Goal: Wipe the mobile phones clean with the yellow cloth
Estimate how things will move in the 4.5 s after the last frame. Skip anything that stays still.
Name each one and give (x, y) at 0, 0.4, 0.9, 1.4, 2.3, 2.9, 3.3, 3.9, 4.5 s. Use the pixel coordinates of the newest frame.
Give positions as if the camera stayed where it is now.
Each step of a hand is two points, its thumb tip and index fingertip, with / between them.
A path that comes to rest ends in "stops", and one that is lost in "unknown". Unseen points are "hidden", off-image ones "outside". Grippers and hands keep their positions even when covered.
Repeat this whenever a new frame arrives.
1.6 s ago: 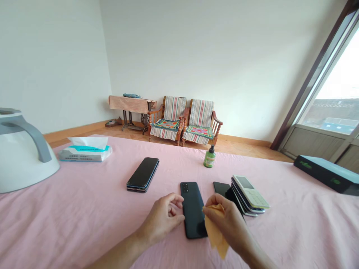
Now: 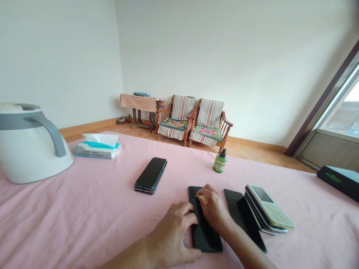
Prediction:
yellow cloth: (203, 199) (203, 203) (201, 189) (195, 185) (196, 185) (195, 187) hidden hidden hidden
right hand: (202, 195)/(197, 199) (202, 200)/(196, 202) (199, 186)/(196, 190) (196, 185)/(193, 189) (195, 185)/(193, 188) (197, 188)/(191, 192) (198, 193)/(192, 197) (204, 197)/(198, 202) (202, 200)/(196, 204)

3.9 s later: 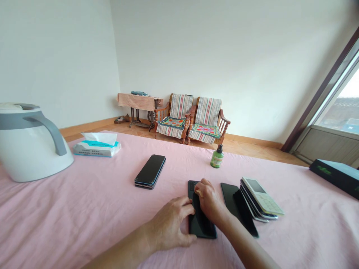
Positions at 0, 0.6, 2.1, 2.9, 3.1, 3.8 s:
yellow cloth: hidden hidden (196, 193) (198, 190) (196, 183) (200, 185)
right hand: (201, 191)/(195, 196) (199, 193)/(193, 197) (198, 190)/(192, 193) (197, 188)/(191, 190) (196, 182)/(191, 184) (200, 184)/(195, 185)

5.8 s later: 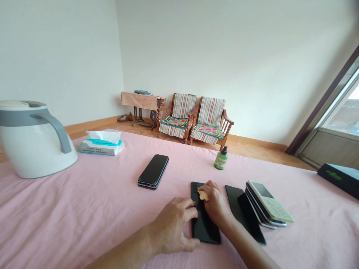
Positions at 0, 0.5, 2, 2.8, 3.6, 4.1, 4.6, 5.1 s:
yellow cloth: (204, 195) (202, 189) (204, 191) (203, 189) (204, 202) stops
right hand: (207, 194)/(198, 193) (206, 191)/(198, 190) (207, 191)/(198, 188) (207, 190)/(198, 186) (204, 198)/(196, 197) stops

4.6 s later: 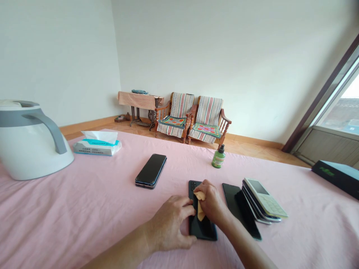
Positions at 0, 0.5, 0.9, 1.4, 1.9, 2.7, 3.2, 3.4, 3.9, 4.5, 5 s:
yellow cloth: (200, 203) (199, 202) (201, 202) (204, 200) (203, 194) (199, 188) (197, 186) (196, 186) (198, 193) (195, 188) (197, 195)
right hand: (201, 197)/(193, 195) (200, 196)/(192, 194) (201, 196)/(193, 194) (206, 194)/(199, 192) (206, 189)/(198, 188) (200, 182)/(193, 182) (198, 182)/(191, 182) (197, 182)/(190, 183) (196, 185)/(190, 187) (198, 184)/(190, 184) (199, 189)/(191, 190)

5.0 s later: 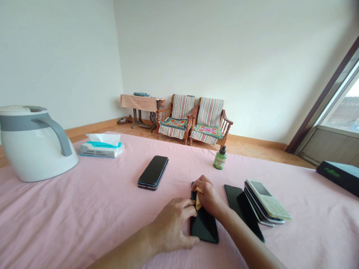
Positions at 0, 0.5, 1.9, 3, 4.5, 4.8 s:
yellow cloth: (199, 197) (210, 197) (218, 236) (206, 207) (211, 243) (227, 233)
left hand: (197, 246)/(200, 220) (197, 246)/(199, 217) (200, 247)/(199, 201) (203, 244)/(198, 201) (201, 245)/(199, 200) (204, 246)/(202, 203)
right hand: (201, 190)/(192, 192) (212, 191)/(203, 190) (218, 230)/(204, 227) (206, 204)/(195, 201) (212, 236)/(197, 240) (226, 221)/(214, 220)

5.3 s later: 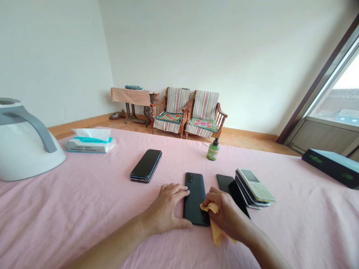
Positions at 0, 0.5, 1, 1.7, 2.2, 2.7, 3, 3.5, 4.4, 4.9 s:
yellow cloth: (215, 222) (209, 201) (200, 183) (191, 192) (198, 195) (196, 192) (195, 192) (197, 189) (201, 183) (196, 183)
right hand: (216, 214)/(205, 215) (208, 194)/(200, 192) (200, 180)/(194, 179) (193, 187)/(187, 187) (201, 188)/(192, 187) (197, 186)/(189, 186) (194, 185)/(186, 186) (200, 182)/(191, 181) (201, 177)/(194, 179) (200, 180)/(192, 182)

